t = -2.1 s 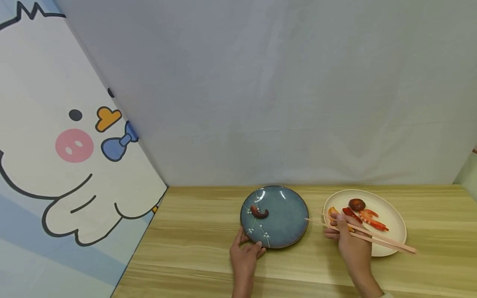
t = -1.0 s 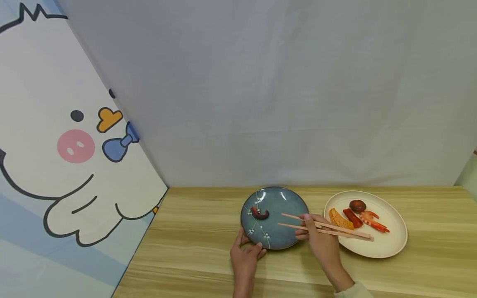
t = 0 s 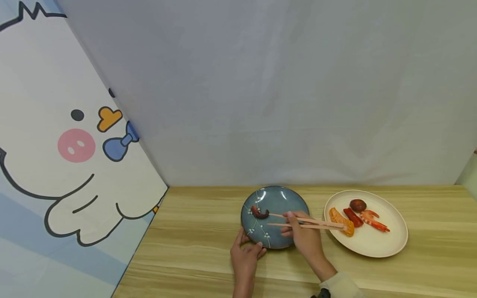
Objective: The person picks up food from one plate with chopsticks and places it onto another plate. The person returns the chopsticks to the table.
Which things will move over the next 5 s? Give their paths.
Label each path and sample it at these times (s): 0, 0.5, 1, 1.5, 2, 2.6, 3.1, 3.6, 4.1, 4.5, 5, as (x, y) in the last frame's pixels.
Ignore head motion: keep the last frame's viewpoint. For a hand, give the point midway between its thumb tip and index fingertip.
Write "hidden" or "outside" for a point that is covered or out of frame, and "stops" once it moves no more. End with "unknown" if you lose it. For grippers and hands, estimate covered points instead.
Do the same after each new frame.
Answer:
pair of pink chopsticks: (307, 223) (302, 222) (296, 218) (293, 217) (291, 217) (290, 216) (290, 217) (291, 217) (291, 217) stops
right hand: (280, 209) (276, 209) (272, 207) (270, 205) (268, 206) (267, 206) (267, 207) (267, 207) stops

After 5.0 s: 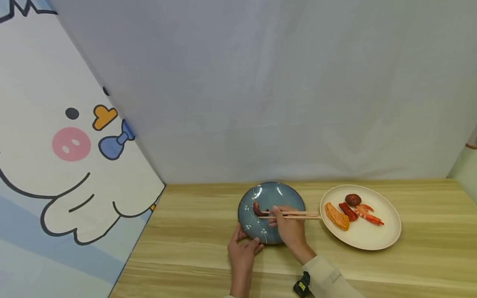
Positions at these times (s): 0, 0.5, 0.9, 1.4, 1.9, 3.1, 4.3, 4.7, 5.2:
pair of pink chopsticks: (291, 215) (296, 215) (300, 215) (305, 216) (311, 216) (328, 220) (347, 223) (354, 223) (363, 228)
dark red octopus tentacle piece: (259, 213) (259, 215) (260, 215) (262, 215) (266, 214) (278, 214) (292, 212) (296, 211) (302, 213)
right hand: (268, 205) (274, 205) (277, 204) (281, 204) (286, 204) (298, 206) (314, 205) (319, 205) (326, 206)

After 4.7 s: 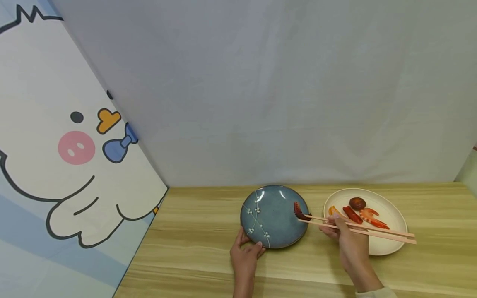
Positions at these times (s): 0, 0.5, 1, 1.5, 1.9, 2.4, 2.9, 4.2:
pair of pink chopsticks: (359, 228) (367, 233) (378, 236) (386, 237) (394, 239) (405, 243) (414, 250) (431, 261)
dark red octopus tentacle piece: (300, 214) (306, 217) (313, 217) (318, 216) (326, 215) (334, 217) (341, 220) (365, 233)
right hand: (322, 209) (330, 210) (340, 209) (343, 212) (351, 214) (360, 215) (369, 221) (396, 233)

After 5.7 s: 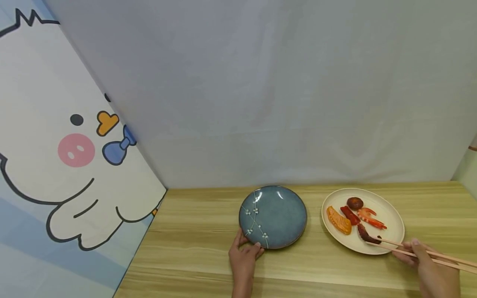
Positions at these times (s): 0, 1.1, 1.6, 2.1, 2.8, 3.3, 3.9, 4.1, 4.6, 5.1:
pair of pink chopsticks: (428, 254) (428, 254) (428, 253) (427, 252) (427, 253) (427, 253) (426, 252) (427, 252) (423, 249) (416, 249)
right hand: (396, 232) (395, 232) (395, 231) (396, 231) (394, 229) (395, 230) (398, 230) (400, 230) (397, 227) (383, 226)

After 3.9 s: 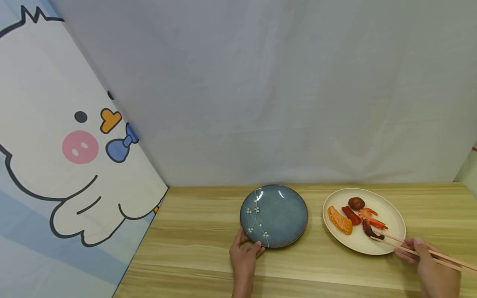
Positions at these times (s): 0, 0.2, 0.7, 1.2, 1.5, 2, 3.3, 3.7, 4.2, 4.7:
pair of pink chopsticks: (428, 252) (429, 252) (425, 250) (417, 249) (412, 249) (406, 249) (381, 247) (374, 246) (369, 246) (358, 250)
right hand: (399, 230) (402, 230) (398, 227) (385, 226) (376, 226) (361, 226) (337, 224) (330, 224) (329, 225) (321, 229)

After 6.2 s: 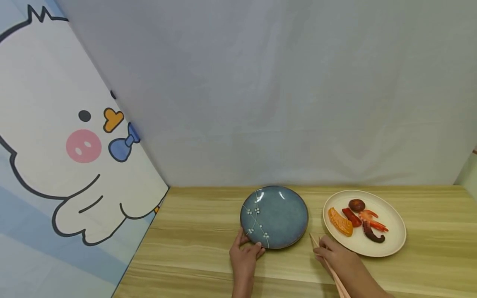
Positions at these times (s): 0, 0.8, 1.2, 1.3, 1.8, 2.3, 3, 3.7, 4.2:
pair of pink chopsticks: (331, 270) (329, 271) (326, 271) (325, 271) (322, 272) stops
right hand: (304, 251) (309, 258) (314, 264) (313, 265) (306, 268) (303, 268) (303, 273) stops

